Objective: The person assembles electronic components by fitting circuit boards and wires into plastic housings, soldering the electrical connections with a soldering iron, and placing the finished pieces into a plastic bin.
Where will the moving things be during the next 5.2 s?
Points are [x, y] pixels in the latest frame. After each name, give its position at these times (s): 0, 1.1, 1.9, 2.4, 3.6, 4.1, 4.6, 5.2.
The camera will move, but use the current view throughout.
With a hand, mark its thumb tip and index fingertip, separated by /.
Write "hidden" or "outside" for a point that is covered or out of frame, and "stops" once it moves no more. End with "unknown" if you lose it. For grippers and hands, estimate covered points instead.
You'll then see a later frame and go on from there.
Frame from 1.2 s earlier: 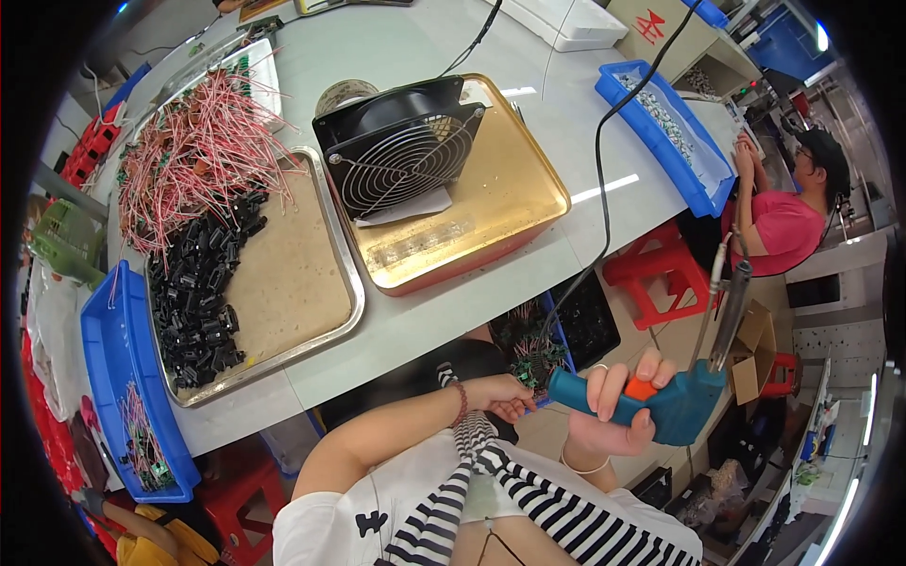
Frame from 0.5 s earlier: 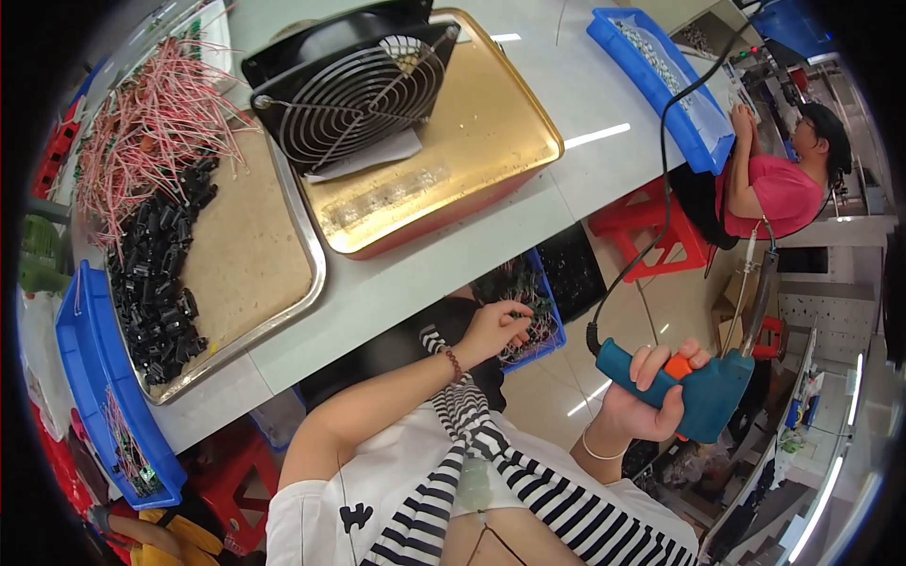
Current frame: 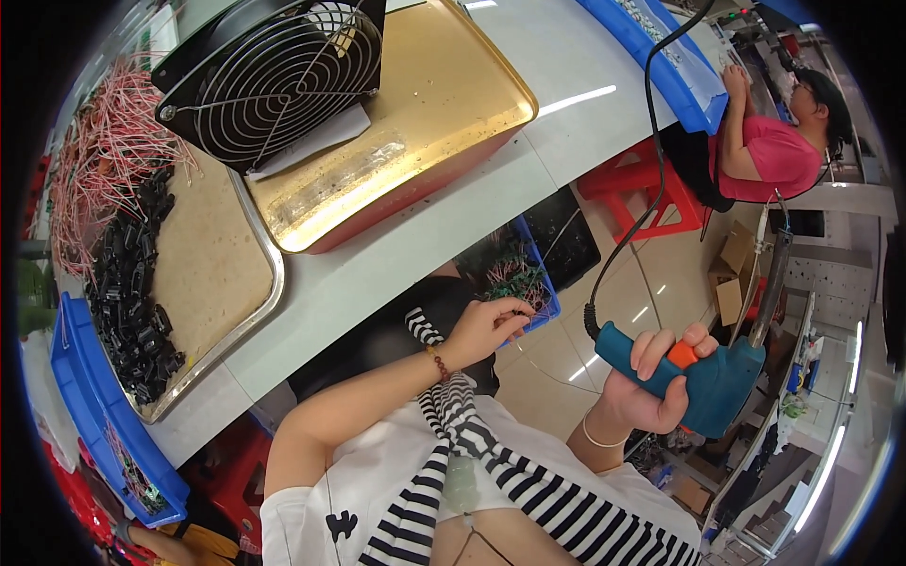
teal soldering gun with orange trigger: [712, 382] [709, 374] [703, 371] [688, 366] [670, 362] stops
thin silver solder wire: [549, 375] [541, 321] [524, 309] hidden [477, 314] [474, 314] [470, 319] [460, 316]
left hand: [525, 320]/[530, 314] [495, 276]/[500, 274] [385, 181]/[395, 179] [484, 96]/[494, 97] [464, 107]/[475, 109] [424, 145]/[435, 144] [394, 191]/[405, 190] [406, 230]/[412, 231]
right hand: [680, 383]/[700, 345] [672, 378]/[693, 338] [669, 374]/[688, 336] [646, 372]/[664, 330] [616, 367]/[642, 322] stops

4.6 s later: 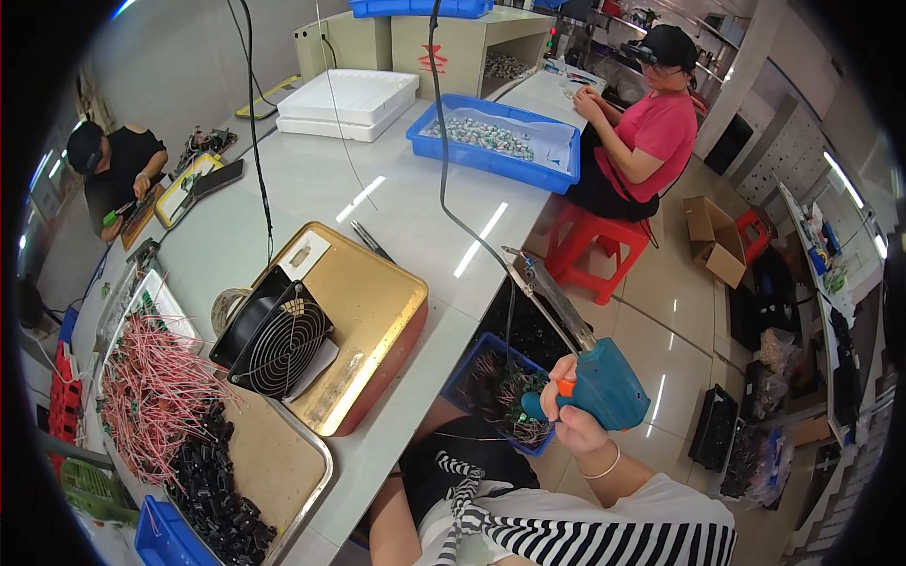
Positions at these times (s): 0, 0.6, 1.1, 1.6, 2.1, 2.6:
teal soldering gun with orange trigger: [604, 382] [608, 384] [619, 390] [601, 426] [615, 436] [559, 442]
thin silver solder wire: [484, 439] [484, 441] [512, 435] hidden hidden hidden
left hand: [385, 375]/[392, 372] [411, 398]/[415, 397] [478, 392]/[477, 398] [471, 397]/[481, 393] [464, 407]/[476, 399] [427, 524]/[437, 517]
right hand: [563, 413]/[563, 372] [564, 415]/[567, 373] [575, 419]/[580, 379] [555, 454]/[560, 414] [580, 460]/[581, 422] [519, 460]/[527, 430]

